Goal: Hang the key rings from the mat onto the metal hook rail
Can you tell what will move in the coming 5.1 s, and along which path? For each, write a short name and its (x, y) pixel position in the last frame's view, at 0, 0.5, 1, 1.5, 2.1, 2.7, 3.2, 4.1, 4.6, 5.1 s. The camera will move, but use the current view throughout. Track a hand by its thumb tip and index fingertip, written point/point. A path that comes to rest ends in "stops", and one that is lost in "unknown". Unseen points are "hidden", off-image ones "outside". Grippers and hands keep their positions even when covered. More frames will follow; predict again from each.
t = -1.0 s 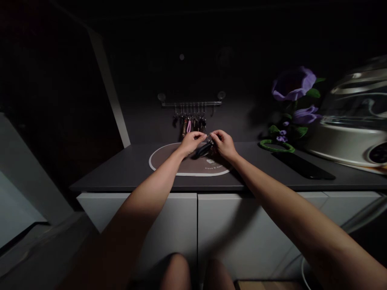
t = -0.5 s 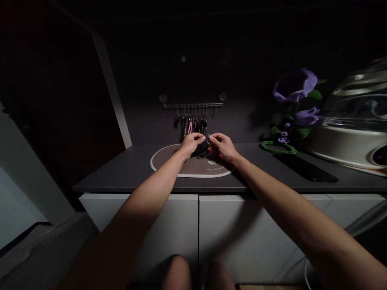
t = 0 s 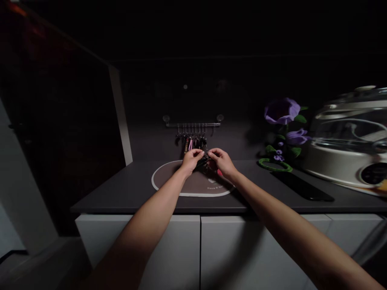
key ring with red tag: (220, 172) (220, 172) (220, 172) (220, 172) (220, 172) (220, 172) (220, 172) (217, 172) (215, 168) (218, 159)
key ring with dark reddish fob: (209, 162) (209, 154) (215, 148) (213, 143) stops
key ring with dark green strap: (203, 162) (201, 150) (205, 146) stops
left hand: (205, 152)/(204, 152) (200, 150)/(202, 147) (203, 152)/(203, 151) (199, 153)/(201, 155) (198, 153)/(201, 155) (200, 154)/(202, 157) (205, 161)/(206, 162) (207, 168)/(208, 168) (204, 163)/(206, 163) (204, 161)/(206, 164)
right hand: (208, 152)/(209, 153) (208, 142)/(210, 144) (213, 134)/(213, 137) (211, 128)/(211, 132) (210, 131)/(209, 134) (212, 134)/(210, 133) (215, 154)/(216, 153) (215, 167)/(215, 169) (214, 159)/(215, 161) (217, 153)/(218, 155)

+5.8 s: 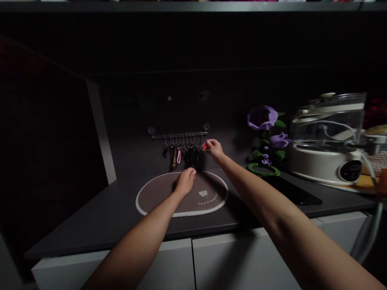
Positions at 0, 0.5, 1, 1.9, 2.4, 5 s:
key ring with red tag: (205, 147) (201, 145) (205, 155) (214, 179) stops
left hand: (194, 171)/(197, 175) (193, 171)/(196, 174) (193, 171)/(195, 174) (183, 188)/(166, 158) (178, 200)/(161, 168) unknown

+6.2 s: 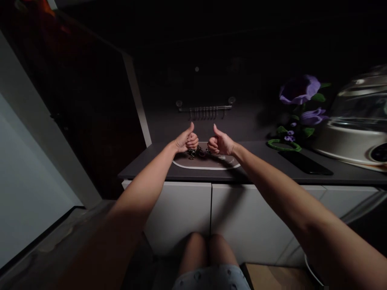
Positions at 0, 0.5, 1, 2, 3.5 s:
left hand: (193, 124)/(188, 141) (185, 136)/(186, 152) (193, 135)/(193, 136) (191, 151)/(190, 150) (190, 141)/(189, 138)
right hand: (213, 127)/(217, 145) (219, 136)/(220, 153) (200, 135)/(199, 135) (198, 146)/(195, 146) (195, 140)/(194, 141)

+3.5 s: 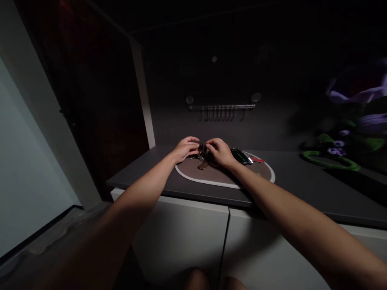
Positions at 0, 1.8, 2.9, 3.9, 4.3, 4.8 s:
key ring with black key: (203, 149) (200, 119) (200, 124) stops
left hand: (201, 145)/(199, 141) (192, 141)/(192, 145) (195, 141)/(194, 145) (198, 157)/(199, 157) (196, 152)/(197, 154) (198, 147)/(197, 147)
right hand: (207, 145)/(206, 145) (204, 113)/(203, 114) unknown

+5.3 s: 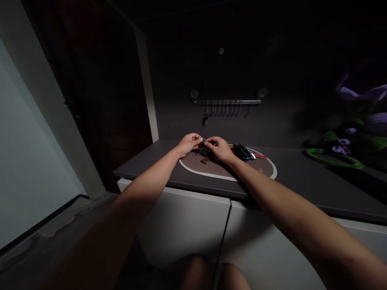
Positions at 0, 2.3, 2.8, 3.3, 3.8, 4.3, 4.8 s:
small dark key ring: (201, 147) (211, 116) (211, 119) stops
left hand: (204, 139)/(201, 140) (203, 145)/(204, 148) (203, 144)/(204, 147) (201, 143)/(203, 145) (203, 145)/(206, 146) (206, 150)/(205, 151) (204, 151)/(204, 152)
right hand: (205, 143)/(205, 143) (214, 111)/(213, 111) (213, 113)/(212, 114) (212, 117)/(212, 117) (218, 128)/(218, 125) (220, 148)/(217, 145) (221, 149)/(216, 146)

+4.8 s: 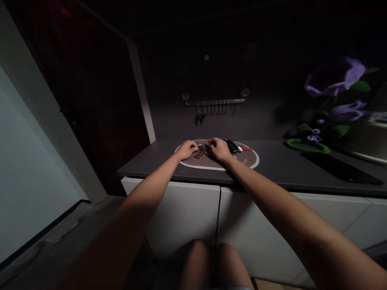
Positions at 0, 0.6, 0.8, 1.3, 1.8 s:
left hand: (197, 148)/(198, 149) (197, 140)/(196, 141) (198, 139)/(197, 140) (201, 142)/(199, 142) (202, 142)/(200, 142)
right hand: (212, 145)/(207, 143) (209, 144)/(205, 142) (206, 142)/(203, 141) (203, 142)/(203, 144) (202, 142)/(204, 143)

